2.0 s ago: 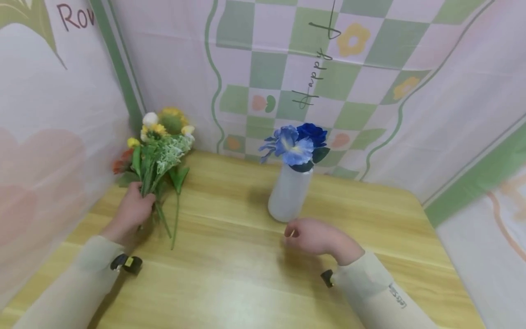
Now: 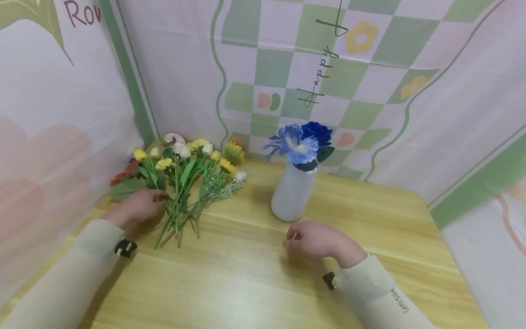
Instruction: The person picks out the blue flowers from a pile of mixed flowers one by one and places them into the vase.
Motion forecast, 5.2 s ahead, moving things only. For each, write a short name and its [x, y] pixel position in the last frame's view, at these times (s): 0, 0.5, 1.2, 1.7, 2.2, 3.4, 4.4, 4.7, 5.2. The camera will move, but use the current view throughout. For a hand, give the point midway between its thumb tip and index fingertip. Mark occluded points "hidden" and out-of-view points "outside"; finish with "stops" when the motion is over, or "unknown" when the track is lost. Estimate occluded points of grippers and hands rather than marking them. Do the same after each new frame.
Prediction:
blue tulip: hidden hidden [136, 163] [144, 171] [152, 168] [203, 124] [306, 186] [321, 179] [396, 124]
red flower with broad leaves: [125, 181] [141, 145] [123, 177] [114, 186] stops
left hand: [178, 197] [174, 184] [159, 194] [170, 197] [167, 198] [207, 179] [278, 232] [283, 241] [264, 228]
right hand: [299, 243] [299, 243] [301, 243] [302, 244] [301, 244] [293, 232] [299, 200] [317, 190] [380, 136]

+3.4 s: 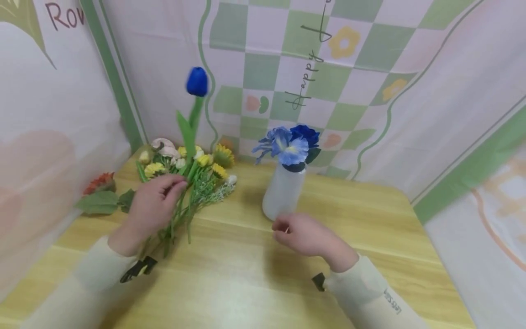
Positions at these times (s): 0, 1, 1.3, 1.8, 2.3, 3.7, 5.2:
blue tulip: [192, 128] [297, 187] [310, 181] [378, 127] [398, 108] [303, 144] [287, 138]
light blue iris: [284, 147] [284, 147] [284, 147] [284, 147] [284, 147] [280, 139] [276, 138]
left hand: [198, 183] [270, 234] [274, 242] [256, 230] [237, 221] [287, 167] [295, 166]
right hand: [284, 232] [289, 202] [306, 191] [364, 138] [381, 118] [309, 146] [318, 138]

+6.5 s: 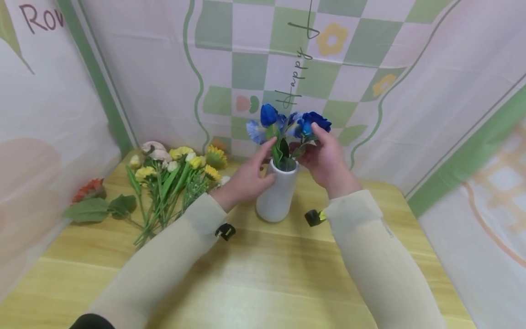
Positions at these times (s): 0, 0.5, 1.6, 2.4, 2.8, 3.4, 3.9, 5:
dark blue rose: [314, 125] [316, 127] [308, 143] stops
left hand: [288, 155] [288, 158] [274, 179] [194, 219] [191, 224] [194, 221] [191, 223] [192, 207]
right hand: [320, 124] [315, 140] [320, 161] [308, 219] [295, 236] [289, 240] [290, 243] [291, 251]

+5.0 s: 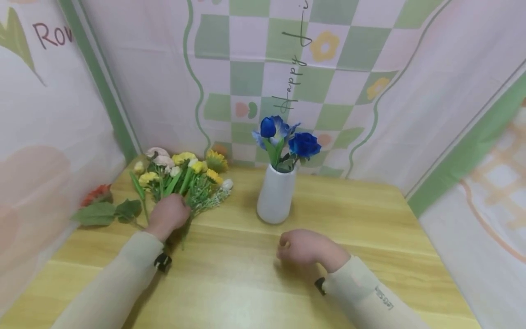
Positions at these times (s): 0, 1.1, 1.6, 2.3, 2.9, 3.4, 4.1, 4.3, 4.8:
pale yellow tulip: [186, 176] [209, 153] [264, 186] [284, 203] [308, 182] [367, 127] [319, 123] [304, 126] [271, 144]
left hand: [194, 210] [214, 204] [257, 235] [271, 247] [262, 249] [237, 243] stops
right hand: [291, 252] [279, 235] [278, 213] [286, 211] [310, 186] [352, 128] [319, 135] [305, 140] [285, 160]

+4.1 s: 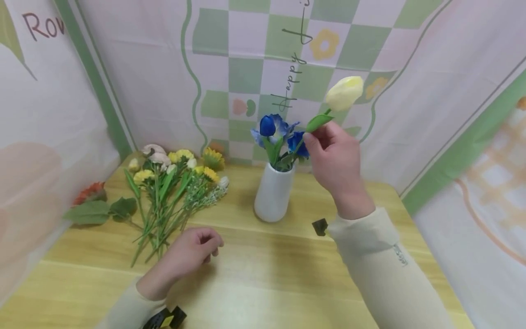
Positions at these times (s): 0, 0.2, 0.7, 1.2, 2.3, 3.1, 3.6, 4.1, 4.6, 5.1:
pale yellow tulip: [319, 122] [303, 125] [270, 143] [250, 140] stops
cream white tulip: hidden hidden hidden hidden hidden hidden [165, 183] [165, 183] [160, 171] [142, 150]
left hand: [232, 243] [231, 243] [233, 245] [234, 247] [223, 249] [176, 227] [160, 220] [160, 219] [156, 205] [152, 183]
right hand: [319, 134] [305, 139] [284, 159] [274, 159] [275, 158] [299, 202] [314, 214] stops

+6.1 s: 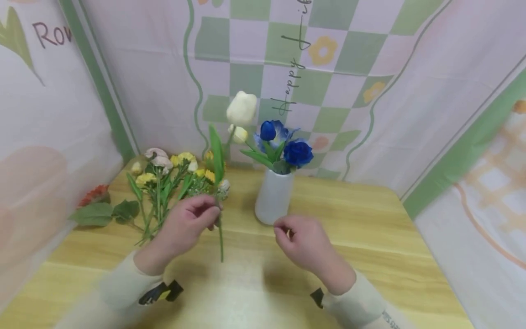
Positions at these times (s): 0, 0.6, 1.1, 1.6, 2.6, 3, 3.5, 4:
cream white tulip: [220, 169] [270, 193] [274, 205] [291, 197] [356, 115] [313, 119] [282, 127] [275, 158]
left hand: [232, 211] [274, 242] [276, 254] [279, 256] [270, 263] [267, 262] [265, 261] [263, 259]
right hand: [286, 230] [275, 229] [278, 232] [289, 214] [340, 126] [308, 134] [284, 150] [275, 145]

